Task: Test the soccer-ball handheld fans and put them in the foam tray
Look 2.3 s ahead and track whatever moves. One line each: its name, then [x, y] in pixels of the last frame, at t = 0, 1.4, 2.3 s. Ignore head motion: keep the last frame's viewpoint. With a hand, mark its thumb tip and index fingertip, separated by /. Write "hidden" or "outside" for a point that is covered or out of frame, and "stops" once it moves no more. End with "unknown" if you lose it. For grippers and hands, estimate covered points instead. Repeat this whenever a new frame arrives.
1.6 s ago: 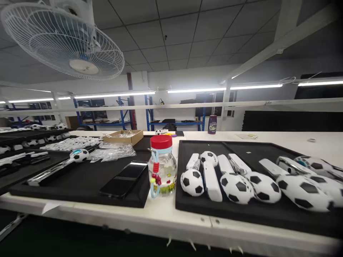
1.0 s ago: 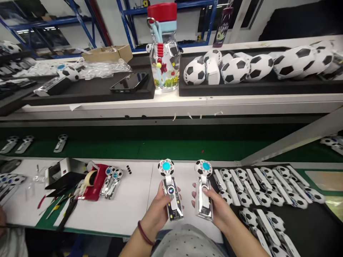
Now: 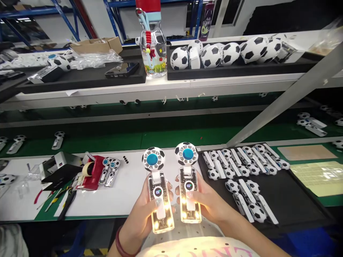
soccer-ball handheld fan: [189, 183] [190, 182] [185, 173]
left hand: [163, 197]/[162, 178] [160, 194]/[158, 179] [157, 189]/[154, 167]
right hand: [187, 192]/[180, 168] [190, 195]/[185, 172] [184, 182]/[179, 164]

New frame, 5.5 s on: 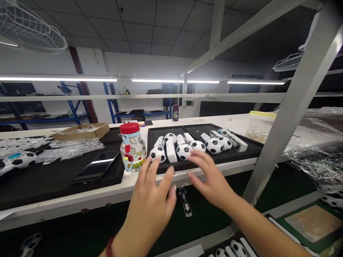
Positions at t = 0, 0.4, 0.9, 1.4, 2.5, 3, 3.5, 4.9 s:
soccer-ball handheld fan: [158, 153] [161, 141] [163, 138] [161, 138] [161, 134] [154, 130] stops
soccer-ball handheld fan: [170, 146] [170, 146] [172, 139] [169, 136] [170, 135] [163, 127] stops
soccer-ball handheld fan: [183, 148] [184, 147] [190, 126] [178, 135] [178, 133] [171, 128] hidden [168, 129]
soccer-ball handheld fan: [196, 145] [196, 145] [196, 145] [196, 145] [189, 143] hidden hidden [180, 127]
left hand: [171, 189]/[174, 172] [173, 158]/[175, 147] [175, 151]/[177, 146] [179, 152]/[181, 143] [177, 151]/[172, 138] [167, 136]/[160, 129] [179, 133]/[180, 124] [186, 134]/[185, 125]
right hand: [188, 174]/[183, 159] [182, 157]/[183, 143] [192, 107]/[192, 113] [176, 132]/[178, 130] [178, 146]/[176, 133] [169, 135]/[169, 129] [175, 134]/[178, 126] [181, 121]/[184, 121]

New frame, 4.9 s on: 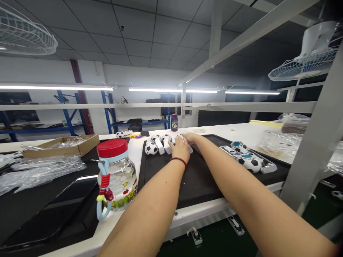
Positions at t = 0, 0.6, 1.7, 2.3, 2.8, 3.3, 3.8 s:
bunch of soccer-ball fans: [248, 158] [246, 154] [207, 142] [201, 141] [199, 141] [204, 140] [204, 140]
left hand: [188, 149]/[186, 138] [195, 157]/[193, 154] [194, 157]/[193, 154] [194, 157]/[193, 155] [183, 151]/[177, 139] [177, 148]/[175, 140] [175, 149]/[171, 145]
right hand: [182, 133]/[185, 133] [239, 163]/[246, 153] [222, 147]/[225, 146] [208, 139]/[210, 140] [199, 143]/[201, 137] [178, 151]/[181, 139] [175, 143]/[180, 144]

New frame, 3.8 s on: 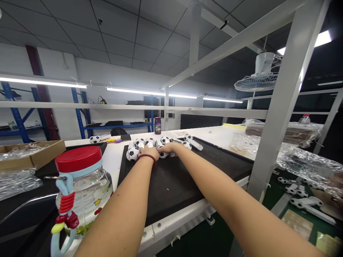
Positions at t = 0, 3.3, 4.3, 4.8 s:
soccer-ball handheld fan: [150, 143] hidden [153, 158] [153, 158]
soccer-ball handheld fan: [164, 145] hidden [166, 160] [166, 160]
left hand: [159, 154]/[155, 150] outside unknown
right hand: [158, 147]/[164, 149] outside unknown

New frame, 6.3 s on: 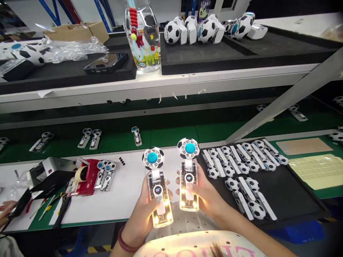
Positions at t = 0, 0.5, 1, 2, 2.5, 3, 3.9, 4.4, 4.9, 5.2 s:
soccer-ball handheld fan: [158, 187] [159, 194] [159, 196] [142, 205] [137, 179] [135, 170] [157, 124] stops
soccer-ball handheld fan: [189, 175] [191, 178] [192, 178] [196, 180] [196, 177] [196, 176] [201, 127] stops
soccer-ball handheld fan: [95, 138] [95, 138] [95, 138] [95, 138] [95, 138] [95, 138] [118, 126] [117, 119] [114, 102] [119, 111]
soccer-ball handheld fan: [137, 136] [137, 136] [137, 136] [137, 136] [137, 136] [137, 136] [137, 136] [147, 122] [156, 109] [166, 121]
left hand: [163, 195]/[159, 173] [164, 196]/[158, 174] [166, 206]/[158, 176] [156, 210]/[155, 179] unknown
right hand: [188, 183]/[187, 162] [190, 186]/[190, 164] [191, 193]/[191, 164] [196, 197]/[194, 164] unknown

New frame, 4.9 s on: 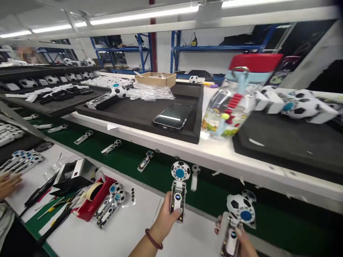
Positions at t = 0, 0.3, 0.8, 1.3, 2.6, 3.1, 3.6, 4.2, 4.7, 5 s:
soccer-ball handheld fan: [235, 225] hidden hidden hidden hidden outside outside outside outside hidden
left hand: [180, 207]/[178, 194] [188, 236]/[203, 237] outside outside outside outside outside outside outside unknown
right hand: [234, 225]/[225, 217] outside/[240, 243] outside outside outside outside outside unknown

